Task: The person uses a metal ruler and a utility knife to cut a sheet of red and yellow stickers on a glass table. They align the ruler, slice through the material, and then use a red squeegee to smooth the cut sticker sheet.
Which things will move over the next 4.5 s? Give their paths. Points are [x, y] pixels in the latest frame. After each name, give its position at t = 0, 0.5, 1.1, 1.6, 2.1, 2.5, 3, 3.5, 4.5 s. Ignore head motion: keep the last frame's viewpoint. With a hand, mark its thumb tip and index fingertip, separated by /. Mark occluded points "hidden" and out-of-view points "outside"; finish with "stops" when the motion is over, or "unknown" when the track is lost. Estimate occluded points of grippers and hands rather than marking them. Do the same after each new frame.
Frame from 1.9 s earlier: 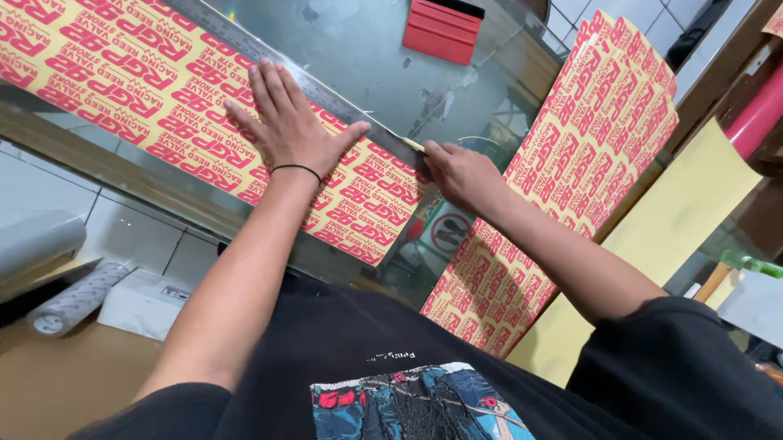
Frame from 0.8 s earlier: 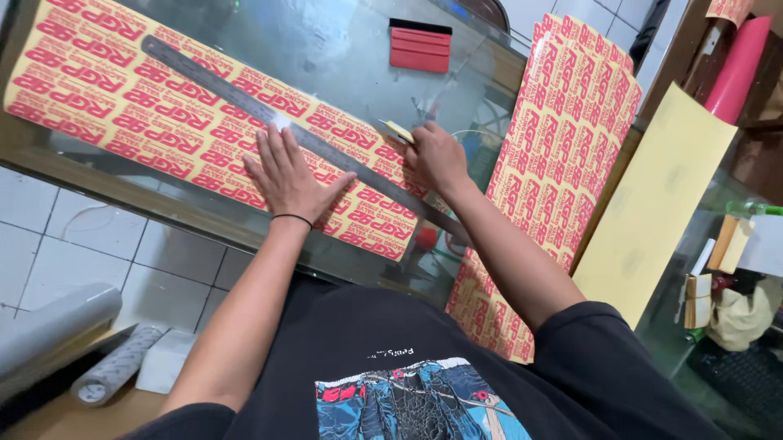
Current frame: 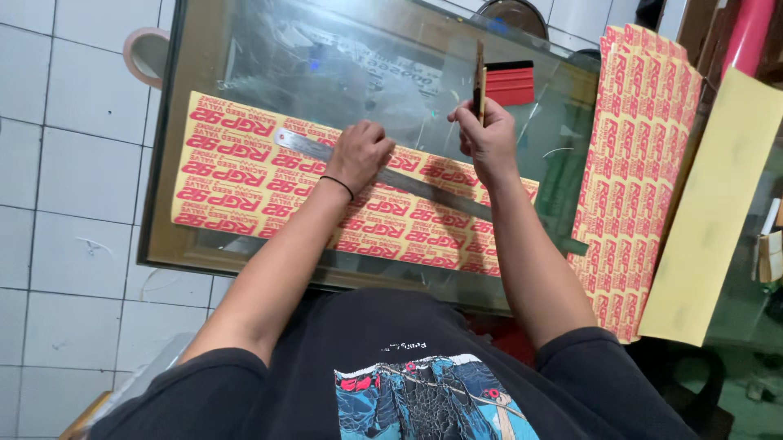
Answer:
red and yellow sticker sheet: [349, 189] [349, 189] [349, 189] [349, 189] [349, 189] [349, 189] [343, 192] [358, 195] [286, 156]
long metal ruler: [422, 191] [422, 191] [422, 191] [422, 191] [422, 191] [422, 191] [422, 191] [423, 187] [463, 125]
yellow utility knife: [481, 92] [447, 128] [291, 104] [221, 49] [232, 52] [200, 85] [352, 174] [529, 239] [492, 249]
long thin yellow offcut strip: hidden [340, 128] [193, 99] [170, 76] [177, 126] [162, 265] stops
left hand: [394, 153]/[386, 149] [301, 103]/[303, 100] [60, 30]/[73, 40] [150, 32]/[160, 18] [55, 28]/[81, 33] [110, 159]/[57, 162] [256, 133]/[251, 126] [383, 221]/[378, 182] [311, 175]/[273, 134]
right hand: [457, 111]/[454, 114] [432, 143]/[435, 138] [301, 118]/[307, 121] [220, 72]/[224, 87] [223, 82]/[233, 75] [208, 106]/[213, 91] [342, 176]/[354, 177] [520, 242]/[536, 223] [471, 247]/[484, 243]

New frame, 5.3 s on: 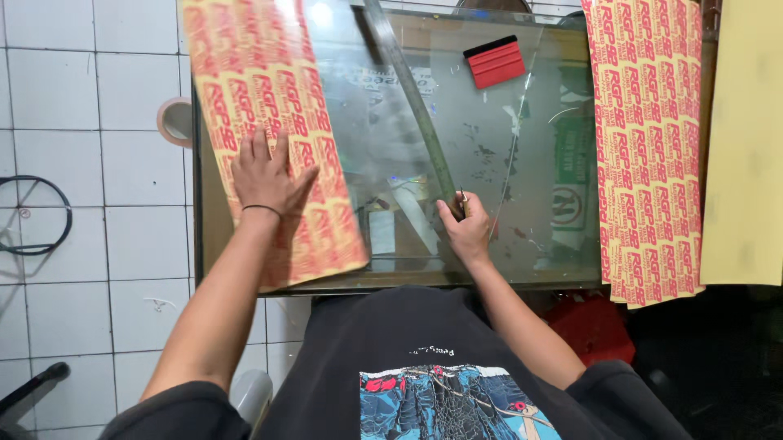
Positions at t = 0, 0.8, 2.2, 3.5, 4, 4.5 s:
red and yellow sticker sheet: [267, 128] [295, 190] [283, 204] stops
long metal ruler: [414, 98] [440, 109] [456, 118] [455, 121] stops
yellow utility knife: [462, 203] [470, 214] [492, 182] stops
left hand: [314, 169]/[282, 132] [406, 167]/[372, 137] [446, 114]/[426, 72] stops
right hand: [442, 203]/[455, 198] [464, 218]/[476, 202] [476, 183]/[507, 150] stops

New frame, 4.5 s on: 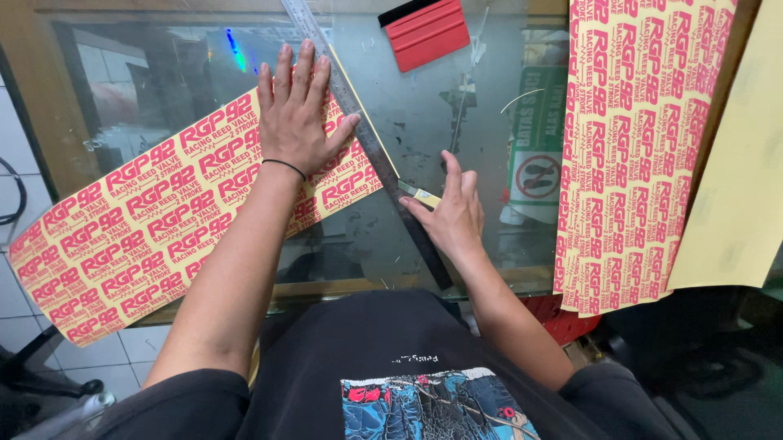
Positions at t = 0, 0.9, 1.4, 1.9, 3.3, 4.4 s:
yellow utility knife: [425, 197] [425, 196] [424, 196] [425, 196] [342, 62] [423, 210]
left hand: [359, 116]/[327, 56] [358, 116]/[325, 55] [359, 115]/[326, 55] [359, 114]/[327, 55] [364, 139]/[324, 51] [379, 143]/[325, 48]
right hand: [404, 198]/[445, 154] [404, 197]/[445, 153] [405, 196]/[446, 153] [404, 197]/[445, 154] [348, 83]/[351, 75] [428, 234]/[430, 213]

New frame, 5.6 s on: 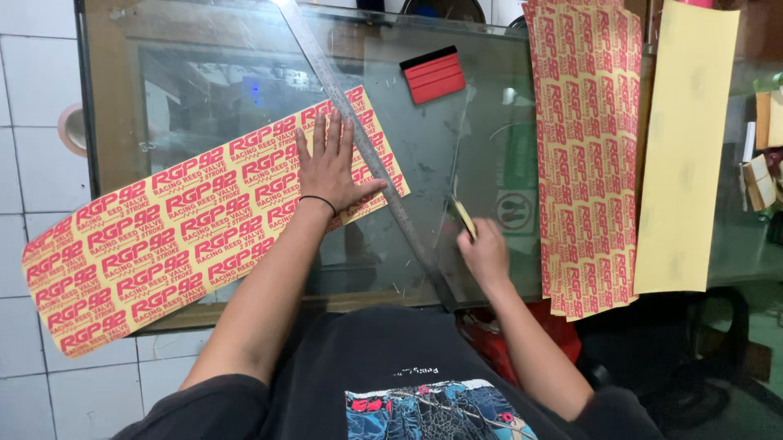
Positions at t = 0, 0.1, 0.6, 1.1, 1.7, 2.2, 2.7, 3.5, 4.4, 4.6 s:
red and yellow sticker sheet: [220, 218] [219, 217] [229, 230] [246, 237] [306, 233] [321, 252] [312, 249] stops
long metal ruler: [367, 153] [369, 154] [374, 156] [371, 123] [356, 156] [322, 188] [322, 199] [321, 206] [312, 205] [312, 205]
yellow utility knife: [465, 219] [490, 258] [424, 246] [440, 254] [450, 244] [379, 212] [449, 221] [446, 226] stops
left hand: [389, 185]/[350, 121] [389, 184]/[350, 121] [400, 212]/[369, 147] [337, 242]/[294, 216] [298, 248]/[248, 237] [197, 212]/[137, 210] [203, 195]/[133, 192] stops
right hand: [466, 234]/[469, 227] [488, 277]/[493, 265] [415, 260]/[433, 240] [432, 264]/[443, 258] [441, 257]/[447, 237] [387, 219]/[385, 201] [452, 212]/[451, 206] stops

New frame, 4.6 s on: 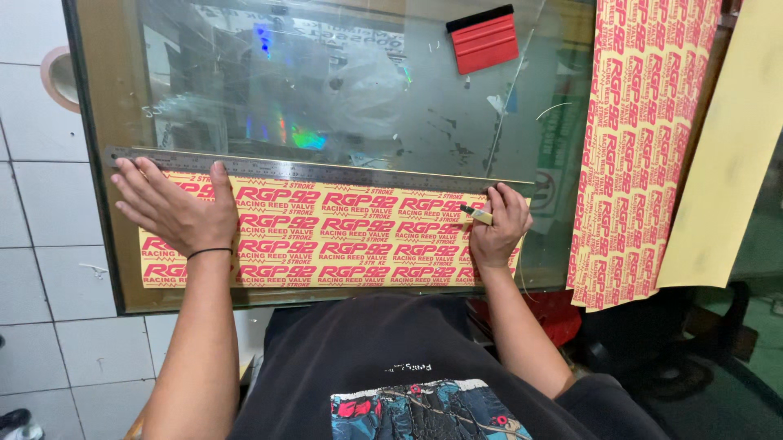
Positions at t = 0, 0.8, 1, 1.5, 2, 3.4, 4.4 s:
red and yellow sticker sheet: [334, 230] [334, 230] [334, 230] [334, 230] [334, 230] [334, 230] [272, 230]
long metal ruler: [328, 175] [343, 171] [347, 171] [348, 171] [331, 151] [331, 151] [304, 156]
yellow utility knife: [481, 215] [480, 217] [481, 216] [481, 216] [271, 117] [347, 166] [276, 147]
left hand: [216, 163]/[138, 157] [217, 168]/[135, 163] [217, 168]/[135, 163] [220, 167]/[137, 164] [229, 172]/[125, 165] [238, 163]/[149, 158] [365, 190]/[290, 166]
right hand: [489, 203]/[490, 190] [487, 204]/[486, 194] [488, 205]/[486, 194] [489, 207]/[486, 193] [281, 139]/[270, 111] [366, 173]/[379, 168] [295, 149]/[313, 153]

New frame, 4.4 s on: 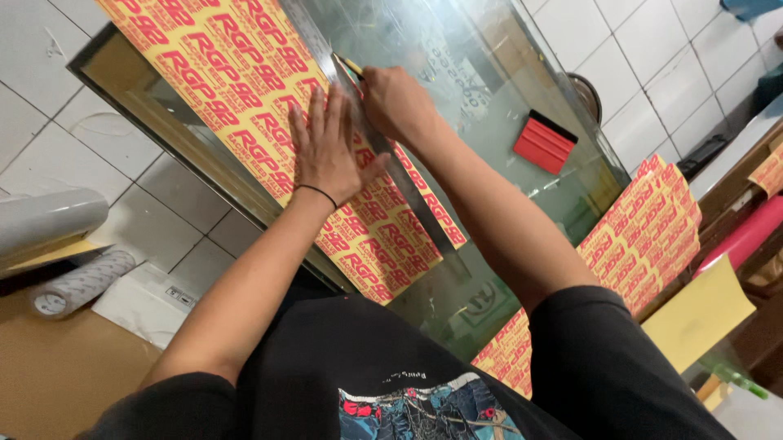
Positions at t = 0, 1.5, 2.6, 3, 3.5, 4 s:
red and yellow sticker sheet: [288, 122] [297, 131] [331, 176] [354, 205] stops
long metal ruler: [355, 104] [367, 124] [421, 192] [432, 209] stops
yellow utility knife: [352, 67] [347, 63] [429, 176] [430, 178] [433, 180] [464, 236]
left hand: [394, 155]/[349, 90] [405, 157]/[348, 88] [446, 226]/[400, 168] [450, 232]/[398, 168] [452, 226]/[402, 167] [443, 227]/[399, 171]
right hand: [366, 82]/[374, 100] [368, 88]/[373, 98] [441, 192]/[443, 198] [445, 189]/[447, 204] [443, 193]/[449, 206] [473, 254]/[472, 253]

